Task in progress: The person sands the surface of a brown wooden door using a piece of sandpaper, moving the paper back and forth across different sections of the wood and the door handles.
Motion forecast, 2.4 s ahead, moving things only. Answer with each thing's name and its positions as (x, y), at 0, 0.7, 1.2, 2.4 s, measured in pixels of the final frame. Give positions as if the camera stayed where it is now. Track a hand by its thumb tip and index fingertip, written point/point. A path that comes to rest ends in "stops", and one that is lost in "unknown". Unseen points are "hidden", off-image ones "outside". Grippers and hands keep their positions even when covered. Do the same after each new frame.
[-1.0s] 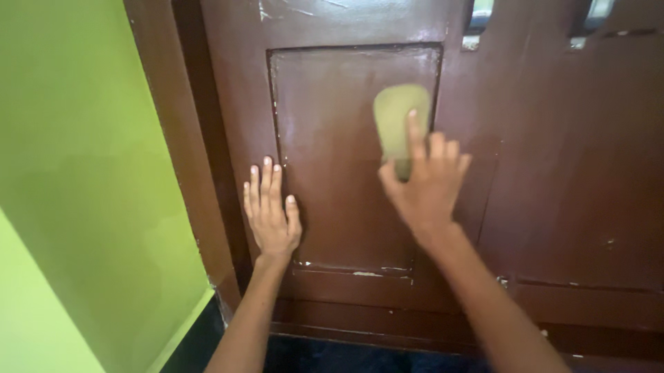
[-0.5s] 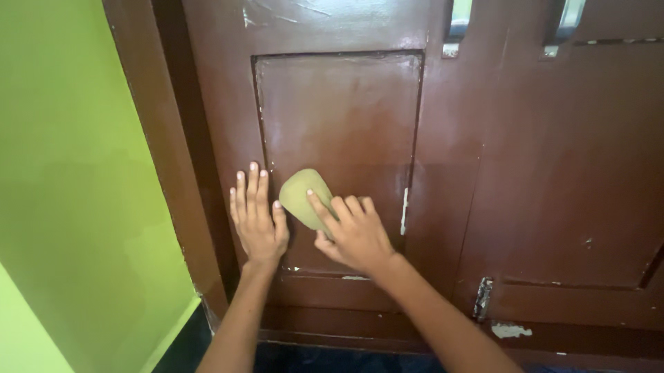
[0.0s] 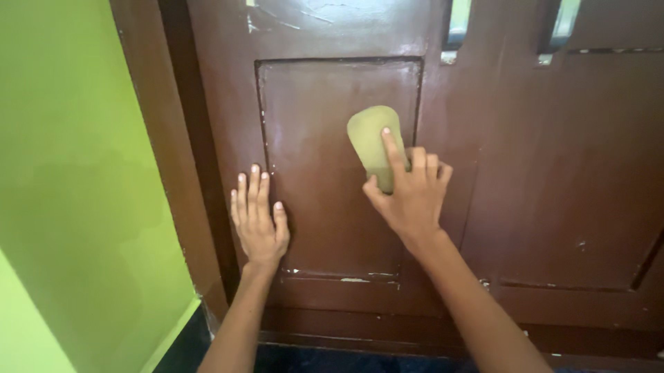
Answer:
yellow-green sandpaper piece: (379, 147) (315, 190) (383, 125) (374, 129)
left hand: (276, 203)/(264, 174) (274, 203)/(262, 174) (281, 163)/(268, 134) (298, 161)/(275, 119)
right hand: (372, 178)/(384, 134) (330, 213)/(311, 175) (375, 159)/(398, 127) (385, 175)/(383, 149)

